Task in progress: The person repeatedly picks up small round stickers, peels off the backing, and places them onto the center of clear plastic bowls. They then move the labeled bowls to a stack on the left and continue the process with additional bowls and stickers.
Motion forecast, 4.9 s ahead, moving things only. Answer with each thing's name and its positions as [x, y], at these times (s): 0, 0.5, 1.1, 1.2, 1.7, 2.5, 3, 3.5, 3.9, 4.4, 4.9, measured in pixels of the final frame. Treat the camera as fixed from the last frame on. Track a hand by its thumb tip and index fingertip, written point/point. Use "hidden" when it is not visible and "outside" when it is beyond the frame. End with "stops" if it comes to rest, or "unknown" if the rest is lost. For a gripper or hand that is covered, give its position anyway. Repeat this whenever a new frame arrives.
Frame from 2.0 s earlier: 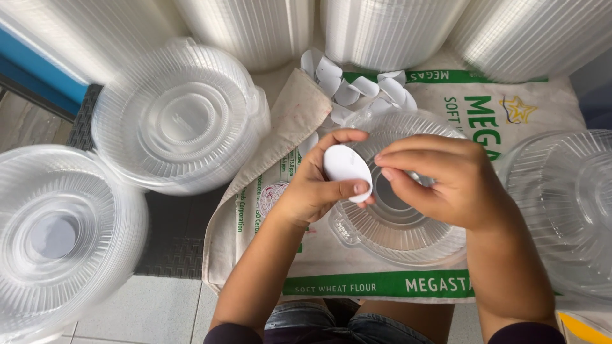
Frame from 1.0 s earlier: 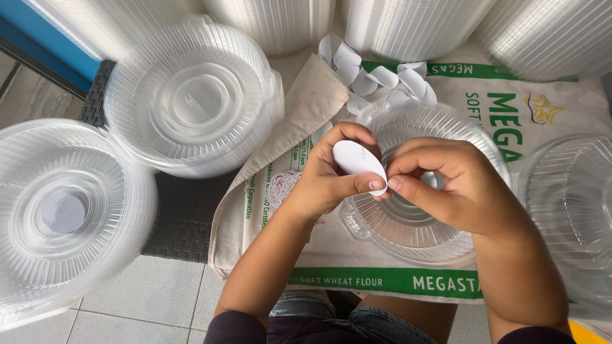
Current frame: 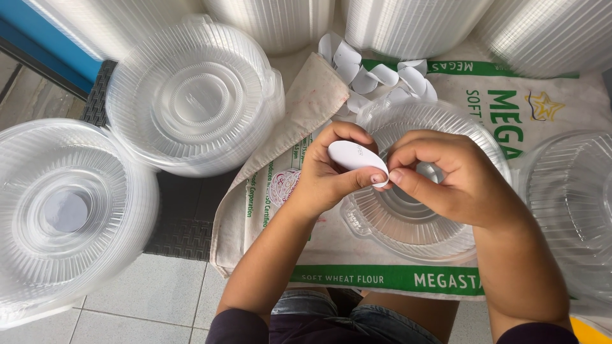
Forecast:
round Merry Christmas sticker: [359, 161] [358, 162] [359, 160] [359, 161] [374, 140] [397, 130] [383, 135] [501, 90] [490, 136] [477, 159] [519, 201]
white sticker backing paper: hidden hidden hidden hidden hidden hidden hidden [332, 115] [370, 59] hidden hidden
left hand: [382, 179]/[366, 145] [382, 181]/[367, 147] [383, 177]/[367, 152] [383, 176]/[367, 154] [366, 165]/[340, 161] [386, 162]/[390, 150] [377, 158]/[378, 162] [318, 135]/[325, 131] [357, 82]/[364, 81] [464, 161]/[472, 123] [485, 189]/[516, 104]
right hand: [389, 172]/[392, 181] [391, 175]/[391, 183] [393, 169]/[395, 178] [396, 167]/[399, 176] [417, 151]/[417, 151] [401, 153]/[403, 156] [374, 180]/[391, 151] [520, 99]/[547, 101] [507, 145]/[523, 148] [513, 183]/[510, 170] [533, 200]/[525, 167]

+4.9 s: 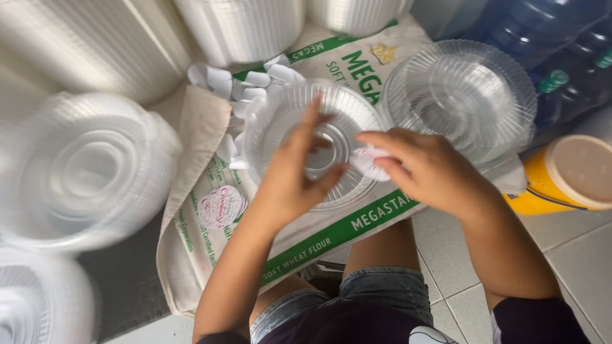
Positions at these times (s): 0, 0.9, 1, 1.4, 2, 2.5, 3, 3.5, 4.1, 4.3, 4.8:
round Merry Christmas sticker: [371, 162] [489, 80] [491, 77] [486, 82] [482, 88] [484, 86] [397, 112] [313, 137] [294, 133] [160, 221] outside
clear ribbed plastic bowl: [462, 98] [462, 98] [462, 98] [462, 98] [462, 98] [469, 101] [391, 116] [312, 131] [300, 124] [180, 234] outside
clear ribbed plastic bowl: [84, 172] [84, 172] [84, 172] [84, 172] [84, 172] [84, 172] [84, 172] [84, 172] [84, 172] [84, 172] [93, 143]
left hand: [341, 167]/[316, 97] [260, 142]/[251, 131] [260, 142]/[252, 131] [262, 143]/[256, 130] [266, 144]/[259, 130] [271, 144]/[265, 132] [292, 160]/[290, 142] [306, 192]/[301, 153] [301, 242]/[268, 152] [115, 312]/[125, 247] outside
right hand: [380, 157]/[359, 136] [491, 82]/[494, 74] [494, 79]/[498, 71] [487, 86]/[490, 79] [487, 89]/[474, 77] [482, 104]/[493, 61] unknown

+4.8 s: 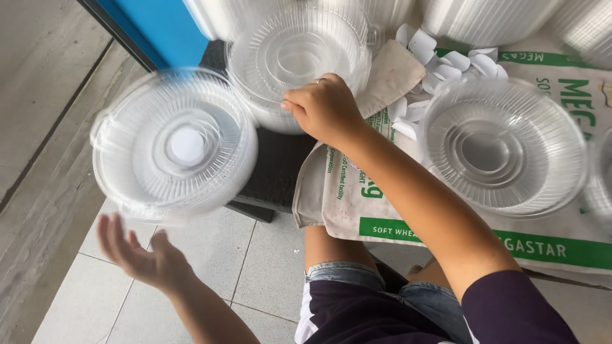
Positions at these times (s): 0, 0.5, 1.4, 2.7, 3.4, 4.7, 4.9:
clear ribbed plastic bowl: [298, 59] [295, 55] [485, 129] outside outside stops
round Merry Christmas sticker: hidden hidden [365, 138] [443, 127] [456, 125] [456, 136] [456, 137]
left hand: [163, 238]/[121, 216] [190, 197]/[168, 187] [367, 148]/[363, 124] [435, 119]/[446, 106] [468, 136]/[465, 115] [468, 150]/[463, 130] [467, 151]/[462, 132]
right hand: [286, 103]/[304, 117] [281, 101]/[299, 112] [442, 182]/[436, 180] outside [482, 133]/[476, 121] [480, 143]/[476, 142] [480, 144]/[474, 145]

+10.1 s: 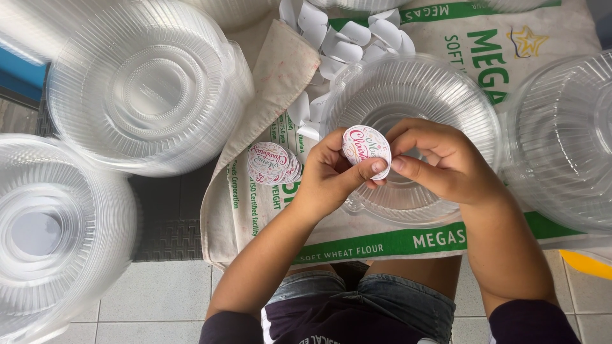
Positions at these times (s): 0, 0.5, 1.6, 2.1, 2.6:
round Merry Christmas sticker: [367, 151] [367, 152] [366, 152] [387, 136] [393, 138]
left hand: [384, 164]/[375, 150] [385, 165]/[375, 151] [386, 166]/[372, 151] [397, 177]/[383, 148] [400, 162]/[391, 156]
right hand: [391, 160]/[383, 164] [392, 160]/[386, 163] [389, 160]/[392, 164] [391, 163]/[396, 163] [415, 158]/[414, 158]

